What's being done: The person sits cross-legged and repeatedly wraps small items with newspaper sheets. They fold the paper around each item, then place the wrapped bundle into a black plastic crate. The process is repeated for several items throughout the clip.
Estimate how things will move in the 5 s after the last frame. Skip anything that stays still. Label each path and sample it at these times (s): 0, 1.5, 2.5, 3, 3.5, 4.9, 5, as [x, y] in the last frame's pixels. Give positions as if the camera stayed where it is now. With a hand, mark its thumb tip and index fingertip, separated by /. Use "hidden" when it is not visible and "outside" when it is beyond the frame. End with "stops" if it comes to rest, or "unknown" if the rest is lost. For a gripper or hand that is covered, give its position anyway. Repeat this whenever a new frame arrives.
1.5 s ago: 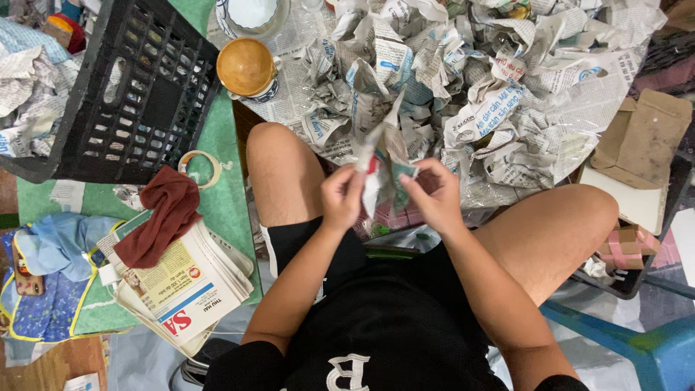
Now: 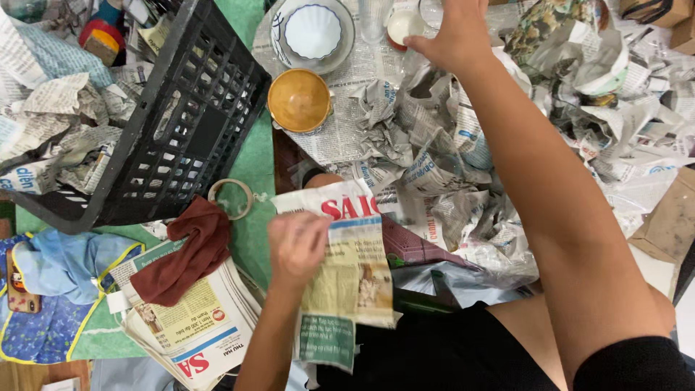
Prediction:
newspaper sheet with red masthead and green box: [337, 266] [354, 300] [337, 298] [336, 298] [344, 299] stops
left hand: [336, 229]/[326, 211] [371, 319]/[362, 288] [289, 258]/[274, 225] [301, 275]/[283, 240] [309, 276]/[289, 235] [307, 288]/[285, 254] [307, 288]/[284, 253]

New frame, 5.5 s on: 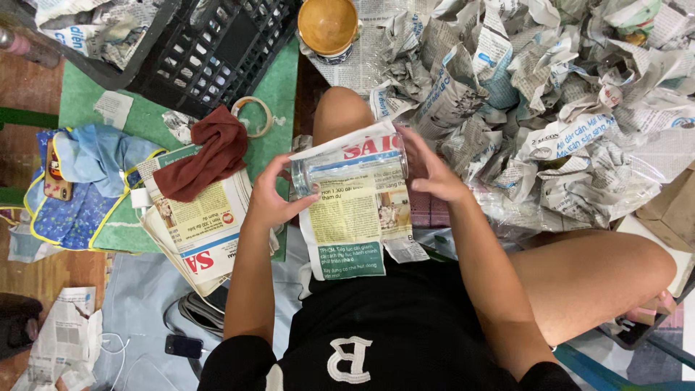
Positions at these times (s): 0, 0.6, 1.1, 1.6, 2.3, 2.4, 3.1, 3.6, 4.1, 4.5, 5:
clear drinking glass: [347, 172] [350, 172] [347, 178] [348, 189] [350, 170] [349, 166] [343, 185] [352, 173] [338, 130] [410, 115] [554, 106]
newspaper sheet with red masthead and green box: [352, 204] [348, 205] [346, 207] [354, 209] [350, 178] [349, 173] [350, 187] [344, 177] [338, 135] [409, 115] [561, 101]
left hand: [317, 196]/[299, 159] [317, 191]/[303, 158] [312, 178]/[302, 171] [329, 208]/[332, 174] [318, 187]/[328, 147] [318, 184]/[329, 144] [323, 212]/[334, 165] [329, 204]/[329, 150] [341, 172]/[310, 122] [390, 154]/[370, 103] [534, 190]/[506, 96]
right hand: [399, 196]/[393, 134] [385, 195]/[390, 147] [385, 197]/[387, 175] [388, 219]/[391, 195] [386, 200]/[380, 165] [385, 198]/[379, 167] [388, 211]/[375, 206] [372, 199]/[372, 140] [355, 166]/[374, 130] [383, 151]/[443, 126] [602, 126]/[585, 92]

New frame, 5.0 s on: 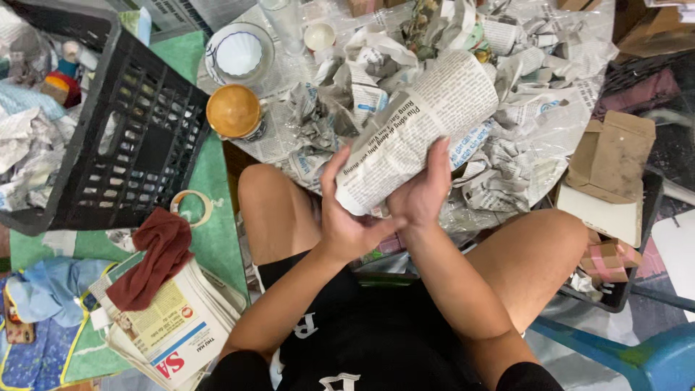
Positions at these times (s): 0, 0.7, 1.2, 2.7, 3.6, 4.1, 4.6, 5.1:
clear drinking glass: [410, 136] outside outside outside stops
newspaper sheet with red masthead and green box: [415, 130] outside outside outside stops
left hand: [403, 215]/[349, 149] outside outside [41, 58]/[47, 55] [176, 113]/[179, 112] [191, 116]/[194, 114] [187, 112]/[189, 109] [130, 89]/[133, 81]
right hand: [446, 144]/[429, 118] [495, 89]/[461, 84] [475, 117]/[441, 111] [231, 199]/[216, 173] [190, 204]/[187, 187] [187, 204]/[184, 188] [187, 210]/[181, 195] [195, 221]/[188, 204]

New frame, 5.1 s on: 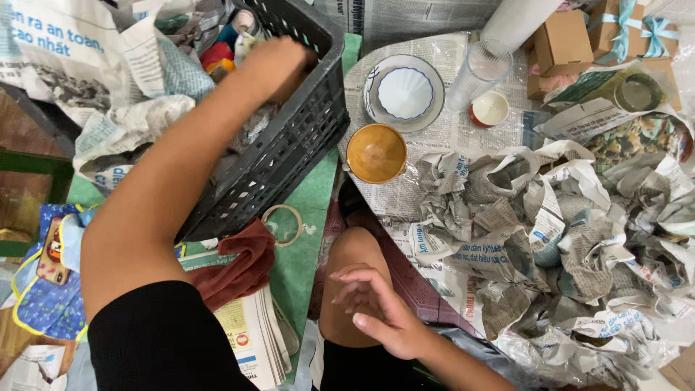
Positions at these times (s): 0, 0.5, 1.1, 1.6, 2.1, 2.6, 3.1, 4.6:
crumpled newspaper piece with blue headline: hidden outside [446, 246] [478, 303] [497, 290] [507, 349] [497, 333] [275, 91]
left hand: [294, 82]/[299, 73] outside [462, 253]/[469, 243] [485, 294]/[470, 269] [489, 273]/[486, 270] [507, 353]/[523, 332] [498, 325]/[496, 320] [188, 195]/[200, 170]
right hand: [356, 317]/[343, 279] [360, 330]/[347, 290] [473, 291]/[501, 245] [561, 365]/[592, 372] [536, 336]/[543, 327] [573, 379]/[582, 365] [555, 390]/[569, 384] [278, 128]/[285, 105]

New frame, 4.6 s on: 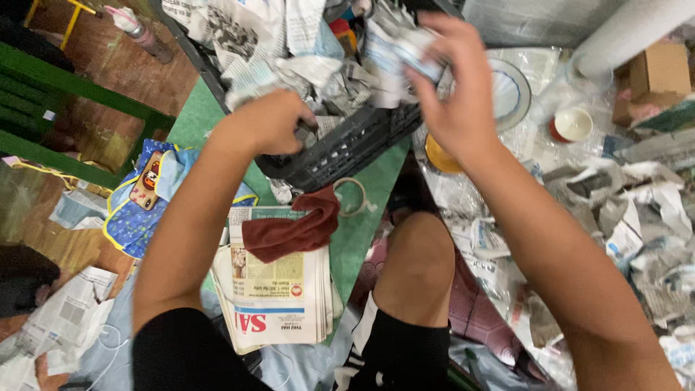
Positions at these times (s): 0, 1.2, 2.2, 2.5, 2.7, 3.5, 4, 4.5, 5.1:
crumpled newspaper piece with blue headline: [396, 60] [375, 45] stops
newspaper sheet with light blue text box: [312, 130] [548, 356] [566, 350] [533, 305] [562, 314] [562, 332] [577, 325] [489, 353] [439, 298]
left hand: [298, 137]/[312, 118] [554, 376]/[541, 362] [540, 305]/[540, 306] [516, 282]/[506, 281] [530, 300]/[519, 295] [531, 306]/[532, 277] [542, 363]/[537, 363] outside [460, 337]/[462, 293]
right hand: [408, 83]/[428, 59] [561, 353]/[558, 353] [565, 364]/[580, 341] [577, 377]/[602, 372] [535, 369]/[573, 352] [617, 377]/[624, 366] outside [528, 355]/[516, 337] [486, 314]/[503, 299]

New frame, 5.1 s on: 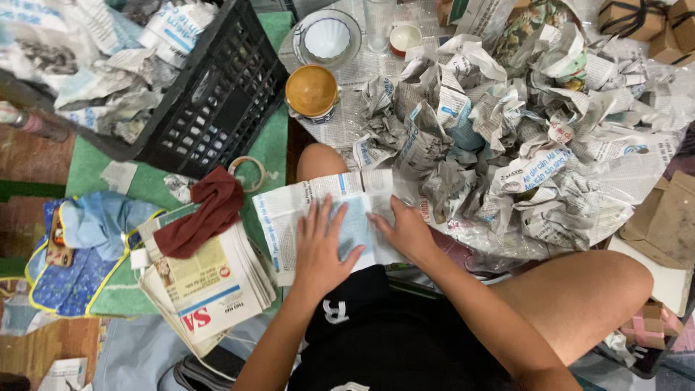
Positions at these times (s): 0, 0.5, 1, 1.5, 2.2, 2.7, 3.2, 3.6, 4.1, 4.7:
newspaper sheet with light blue text box: [328, 223] [332, 200] [325, 193] [325, 194] [335, 192] [328, 200] [328, 205] [347, 199] [350, 196] [329, 206]
small red cup with white inside: [405, 39] [405, 39] [402, 50] [409, 49] [359, 76] [324, 197] [326, 205] [325, 207] [327, 206] hidden
left hand: [357, 246]/[339, 207] [367, 229]/[355, 188] [360, 211]/[350, 180] [358, 209]/[349, 181] [358, 212]/[358, 202] [356, 267]/[353, 243] [279, 204]/[270, 194] [327, 231]/[322, 214] [330, 225]/[318, 202] [320, 220]/[315, 203]
right hand: [372, 219]/[384, 202] [381, 83]/[377, 77] [397, 69]/[399, 66] [399, 71]/[406, 71] [367, 96]/[365, 71] [342, 223]/[320, 208] [346, 232]/[320, 224] [342, 234]/[331, 227] [372, 185]/[395, 156] [336, 231]/[328, 208]

